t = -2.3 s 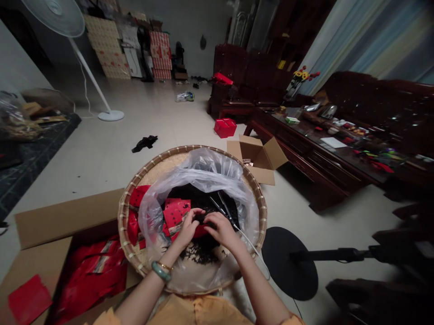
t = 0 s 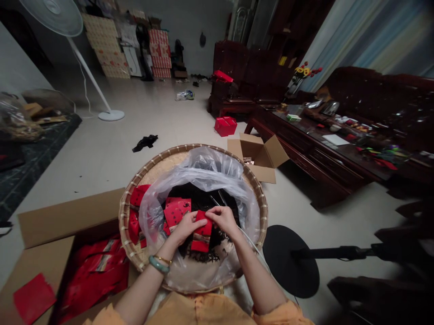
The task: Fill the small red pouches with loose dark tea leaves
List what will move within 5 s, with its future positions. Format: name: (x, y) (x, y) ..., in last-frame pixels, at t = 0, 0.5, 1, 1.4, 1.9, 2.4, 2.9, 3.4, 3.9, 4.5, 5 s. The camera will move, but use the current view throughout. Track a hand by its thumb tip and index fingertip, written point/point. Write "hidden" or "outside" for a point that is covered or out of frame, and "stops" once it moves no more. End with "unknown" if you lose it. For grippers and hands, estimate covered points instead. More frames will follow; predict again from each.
black corded heat sealer: (220, 201) (221, 204) (218, 215) (209, 215) (207, 214) stops
left hand: (208, 221)/(207, 218) (207, 221)/(206, 217) (206, 221)/(205, 216) (208, 226)/(205, 219) (203, 217)/(205, 212) (199, 207)/(203, 209) stops
right hand: (205, 213)/(205, 216) (222, 211)/(224, 197) (219, 208)/(215, 224) (208, 219)/(206, 214) (208, 218)/(205, 215) (208, 217)/(206, 214) (207, 215)/(205, 212) stops

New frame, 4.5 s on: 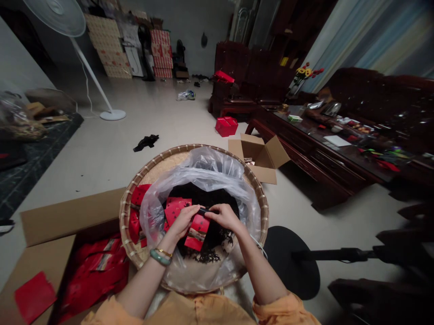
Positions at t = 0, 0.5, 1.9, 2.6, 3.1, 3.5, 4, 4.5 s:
small red pouch: (197, 233) (197, 233) (199, 227) (113, 216) hidden hidden hidden hidden
small red pouch: hidden hidden hidden (182, 216) (193, 211) (193, 216) (197, 209) (199, 211)
black corded heat sealer: (207, 212) (207, 212) (224, 215) stops
left hand: (202, 207)/(205, 208) (202, 207)/(205, 208) (203, 208)/(201, 214) (174, 220)/(172, 209) (195, 209)/(195, 204) (197, 209)/(195, 206) (192, 208)/(193, 208) (196, 215)/(195, 202)
right hand: (206, 214)/(205, 214) (206, 214)/(206, 215) (205, 212)/(205, 216) (186, 198)/(180, 190) (202, 205)/(195, 197) (203, 208)/(196, 198) (204, 205)/(204, 208) (203, 209)/(197, 211)

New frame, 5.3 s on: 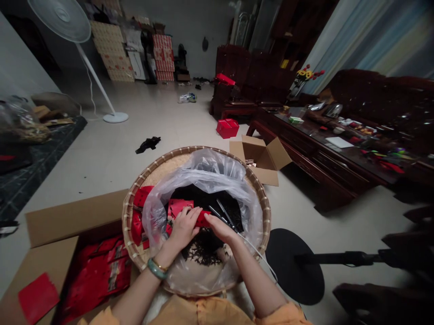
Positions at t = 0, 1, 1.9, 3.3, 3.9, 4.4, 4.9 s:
small red pouch: (201, 218) (190, 212) (190, 211) (190, 211) (197, 213) stops
handful of dark tea leaves: hidden hidden (215, 211) (213, 212) (220, 203) (212, 201) hidden
left hand: (195, 226)/(203, 209) (192, 215)/(188, 200) (192, 213)/(187, 199) (193, 215)/(189, 201) (197, 218)/(196, 203) (205, 219)/(204, 202) (204, 216)/(199, 200)
right hand: (206, 212)/(197, 216) (197, 223)/(199, 204) (219, 201)/(211, 202) (217, 203)/(211, 198) (224, 194)/(220, 190) (225, 188)/(212, 186) (228, 189)/(214, 190)

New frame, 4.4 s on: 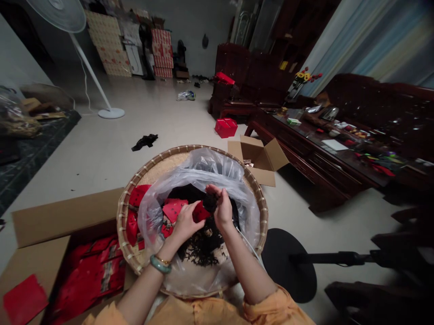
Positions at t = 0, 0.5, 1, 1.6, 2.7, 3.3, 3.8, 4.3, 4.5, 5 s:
small red pouch: (200, 212) (197, 211) (196, 214) (180, 207) (196, 211) (195, 216) (198, 229) (198, 229) (197, 229) (199, 237)
black corded heat sealer: (232, 211) (232, 211) (232, 211) (232, 211) (232, 211) (232, 211) (232, 211) (225, 204) (225, 202) (217, 219)
left hand: (202, 219)/(202, 202) (202, 217)/(197, 200) (199, 217)/(195, 201) (186, 208)/(175, 195) (198, 215)/(194, 199) (200, 218)/(193, 201) (201, 214)/(201, 217) (207, 222)/(204, 217) (206, 223)/(204, 218) (209, 229)/(207, 223)
right hand: (224, 188)/(211, 187) (227, 190)/(213, 190) (212, 206)/(209, 202) (201, 216)/(197, 206) (205, 206)/(203, 198) (205, 216)/(201, 208) (205, 215)/(205, 214) (221, 210)/(226, 197) (223, 210)/(227, 197) (211, 226)/(208, 213)

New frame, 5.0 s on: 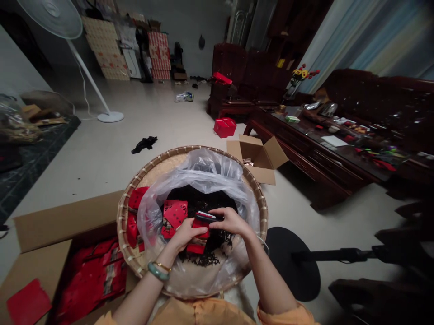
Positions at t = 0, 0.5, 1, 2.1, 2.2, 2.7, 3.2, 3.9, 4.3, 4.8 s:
small red pouch: (198, 237) (197, 236) (196, 237) (197, 236) (197, 236) (197, 236) (197, 236) (200, 228) (196, 228) (199, 232)
black corded heat sealer: (211, 218) (210, 218) (208, 216) (207, 216) (207, 216) (208, 216) (208, 216) (214, 214) (220, 212) (225, 221)
left hand: (208, 229)/(206, 223) (201, 215)/(204, 212) (200, 210)/(203, 212) (200, 209)/(201, 213) (200, 209)/(201, 213) (200, 210)/(201, 214) (199, 210)/(201, 214) (205, 222)/(203, 214) (200, 211)/(199, 213) (197, 211)/(199, 216)
right hand: (210, 226)/(207, 213) (207, 224)/(204, 215) (204, 218)/(204, 216) (198, 211)/(207, 216) (199, 210)/(208, 216) (199, 211)/(208, 217) (199, 211)/(208, 217) (215, 202)/(213, 215) (218, 206)/(223, 208) (207, 214)/(210, 222)

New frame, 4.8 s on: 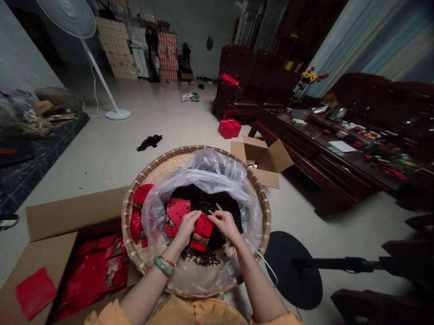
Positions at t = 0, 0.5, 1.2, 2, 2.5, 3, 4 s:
small red pouch: (201, 232) (129, 227) hidden hidden hidden hidden hidden
small red pouch: hidden (182, 213) (188, 214) (190, 216) (193, 219) (198, 211) (204, 215)
left hand: (200, 211)/(202, 215) (179, 219)/(178, 208) (186, 208)/(185, 206) (191, 206)/(191, 204) (194, 209)/(194, 203) (197, 214)/(198, 206) (194, 210)/(200, 213)
right hand: (210, 214)/(213, 222) (198, 204)/(194, 198) (194, 219)/(192, 213) (200, 212)/(196, 200) (203, 215)/(198, 201) (207, 208)/(205, 210) (214, 211)/(204, 210)

